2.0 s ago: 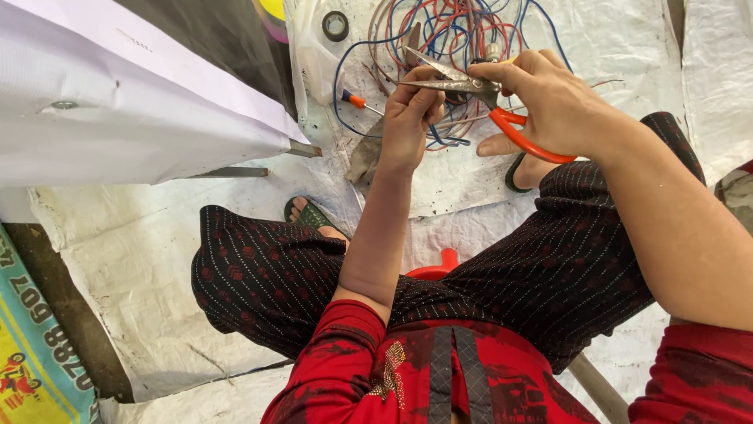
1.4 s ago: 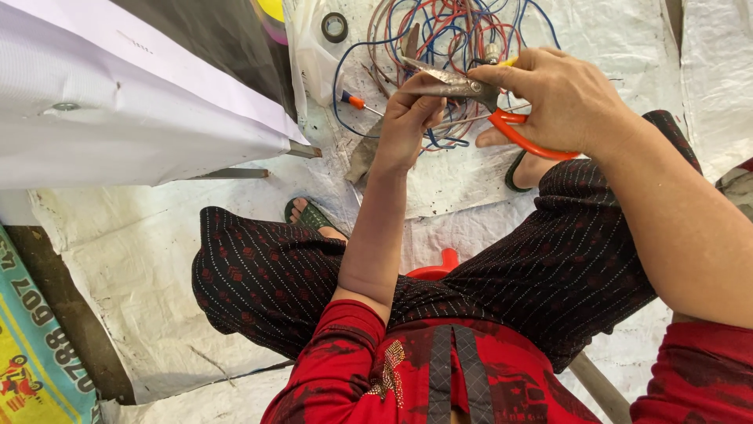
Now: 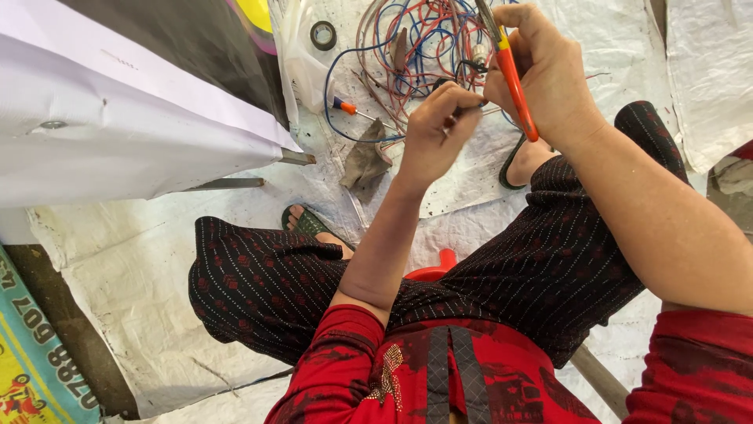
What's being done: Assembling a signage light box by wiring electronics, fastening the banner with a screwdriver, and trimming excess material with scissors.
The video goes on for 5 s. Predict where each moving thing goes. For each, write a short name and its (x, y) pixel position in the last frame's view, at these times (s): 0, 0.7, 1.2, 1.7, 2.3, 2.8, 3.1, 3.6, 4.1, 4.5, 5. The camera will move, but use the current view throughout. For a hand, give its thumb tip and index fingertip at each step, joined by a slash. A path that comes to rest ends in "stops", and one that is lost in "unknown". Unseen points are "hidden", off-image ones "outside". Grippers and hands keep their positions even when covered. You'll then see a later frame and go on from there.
scissors with orange and yellow handles: (504, 53) (453, 83) (461, 77) (487, 72) (472, 91) (483, 85) (527, 91) (505, 94) (489, 121) (464, 156) (413, 156)
grey-brown cloth rag: (366, 161) (366, 161) (366, 161) (366, 161) (366, 161) (366, 161) (365, 136) (375, 138) (347, 164) (280, 199) (293, 202)
long blue wire: (497, 110) (441, 134) (469, 130) (477, 137) (472, 139) (472, 139) (486, 134) (408, 234) stops
left hand: (480, 114)/(479, 110) (429, 80)/(427, 82) (384, 72)/(386, 72) (344, 64)/(347, 61) (376, 63)/(382, 64) (411, 77)/(417, 80) (397, 145)/(388, 147) (368, 126)/(369, 132) (371, 85)/(360, 96) (278, 180)/(281, 183) (308, 177)/(309, 167)
right hand: (499, 82)/(492, 21) (447, 100)/(430, 83) (446, 112)/(436, 60) (476, 110)/(472, 67) (459, 128)/(462, 69) (471, 123)/(461, 73) (490, 89)/(503, 83) (488, 104)/(520, 82) (485, 139)/(495, 110) (468, 183)/(458, 144) (417, 170)/(418, 151)

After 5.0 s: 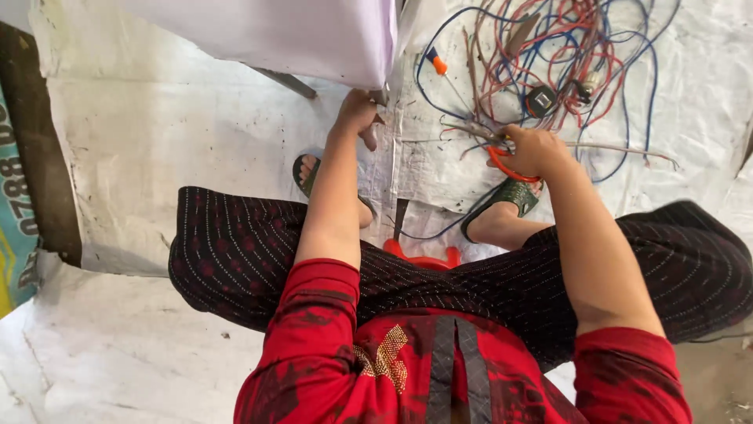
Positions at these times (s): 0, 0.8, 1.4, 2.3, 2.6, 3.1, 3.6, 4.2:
scissors with orange and yellow handles: (497, 141) (420, 137) (413, 122) (424, 124) (428, 123) (434, 125) (438, 125) (431, 132)
grey-brown cloth rag: (371, 130) (380, 128) (380, 128) (387, 125) (390, 123) (396, 124) stops
left hand: (379, 105)/(384, 95) (386, 105)/(387, 107) (383, 104)/(386, 108) (393, 105)/(394, 106) (396, 103)/(396, 104) stops
right hand: (495, 158)/(502, 139) (411, 144)/(416, 132) (403, 134)/(413, 122) (410, 134)/(418, 120) (414, 134)/(421, 119) (418, 139)/(425, 121) (419, 137)/(429, 119) (413, 143)/(420, 124)

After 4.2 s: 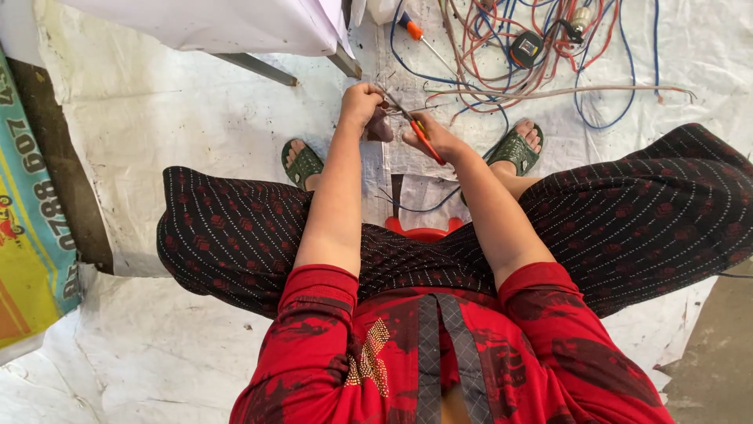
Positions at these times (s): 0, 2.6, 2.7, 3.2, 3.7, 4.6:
scissors with orange and yellow handles: (414, 125) (525, 104) stops
blue and orange screwdriver: (416, 33) (416, 33) (416, 33) outside outside hidden
grey-brown cloth rag: (380, 125) hidden outside (388, 137) (441, 108) hidden
right hand: (402, 137)/(409, 116) (466, 104)/(472, 98) (469, 83)/(475, 77) (438, 28)/(441, 30) (469, 26)/(474, 32) (216, 312)/(209, 330)

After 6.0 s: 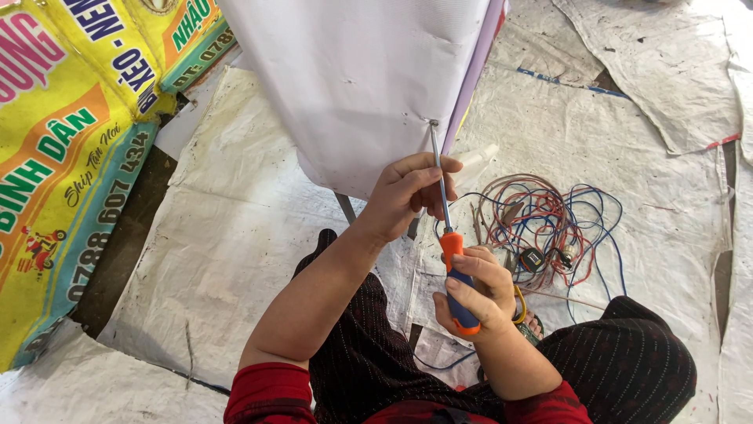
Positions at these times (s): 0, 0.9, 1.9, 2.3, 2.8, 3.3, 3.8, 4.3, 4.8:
blue and orange screwdriver: (451, 239) (444, 237) (449, 237) (446, 234) (448, 234) (441, 231) stops
right hand: (437, 290)/(447, 283) (427, 292)/(443, 280) (427, 313)/(455, 269) (423, 320)/(457, 269) (463, 356)/(455, 268) (425, 330)/(435, 277) (468, 288)/(441, 252) (450, 268)/(431, 224) (454, 266)/(429, 268)

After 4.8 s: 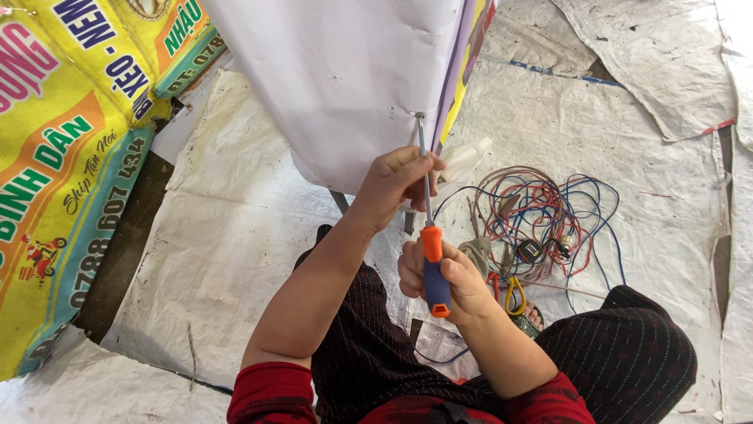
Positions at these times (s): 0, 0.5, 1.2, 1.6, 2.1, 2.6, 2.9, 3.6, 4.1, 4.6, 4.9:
blue and orange screwdriver: (431, 232) (424, 233) (387, 269) (388, 277) stops
left hand: (423, 160)/(438, 165) (417, 160)/(437, 166) (401, 220)/(398, 213) (394, 233)/(393, 218) (398, 233)/(399, 219) (396, 230)/(396, 216) (394, 232)/(393, 219) (395, 233)/(398, 221) (397, 235)/(398, 222) (391, 232)/(396, 222) (390, 231)/(395, 221)
right hand: (447, 263)/(422, 265) (438, 255)/(412, 259) (385, 290)/(373, 272) (386, 289)/(375, 274) (391, 287)/(377, 273) (392, 286)/(377, 274) (391, 289)/(378, 273) (388, 289)/(379, 275) stops

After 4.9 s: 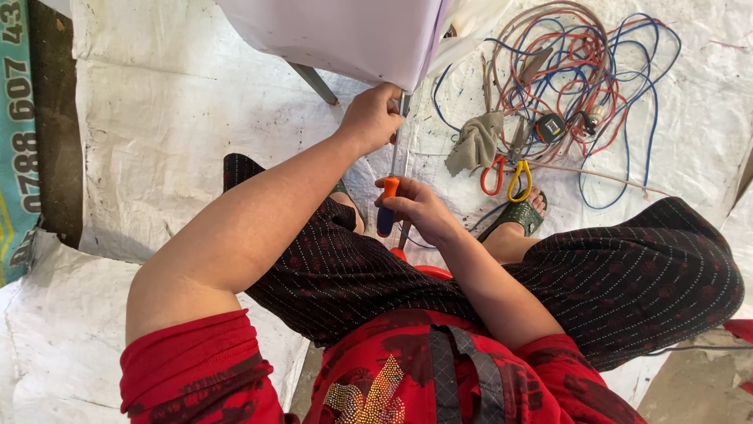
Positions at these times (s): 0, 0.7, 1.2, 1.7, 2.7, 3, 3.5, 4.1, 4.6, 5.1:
left hand: (394, 120)/(401, 103) (396, 121)/(398, 99) (396, 120)/(399, 97) (403, 124)/(402, 117) (409, 128)/(402, 136) (405, 122)/(403, 132) (407, 126)/(402, 133) (408, 120)/(408, 127) (407, 129)/(402, 133) (404, 126)/(402, 133)
right hand: (385, 202)/(379, 183) (388, 202)/(381, 181) (386, 201)/(381, 181) (382, 198)/(387, 188) (408, 187)/(386, 185) (400, 197)/(384, 190) (409, 196)/(384, 188) (410, 188)/(387, 186) (404, 187)/(392, 190) (396, 197)/(385, 189)

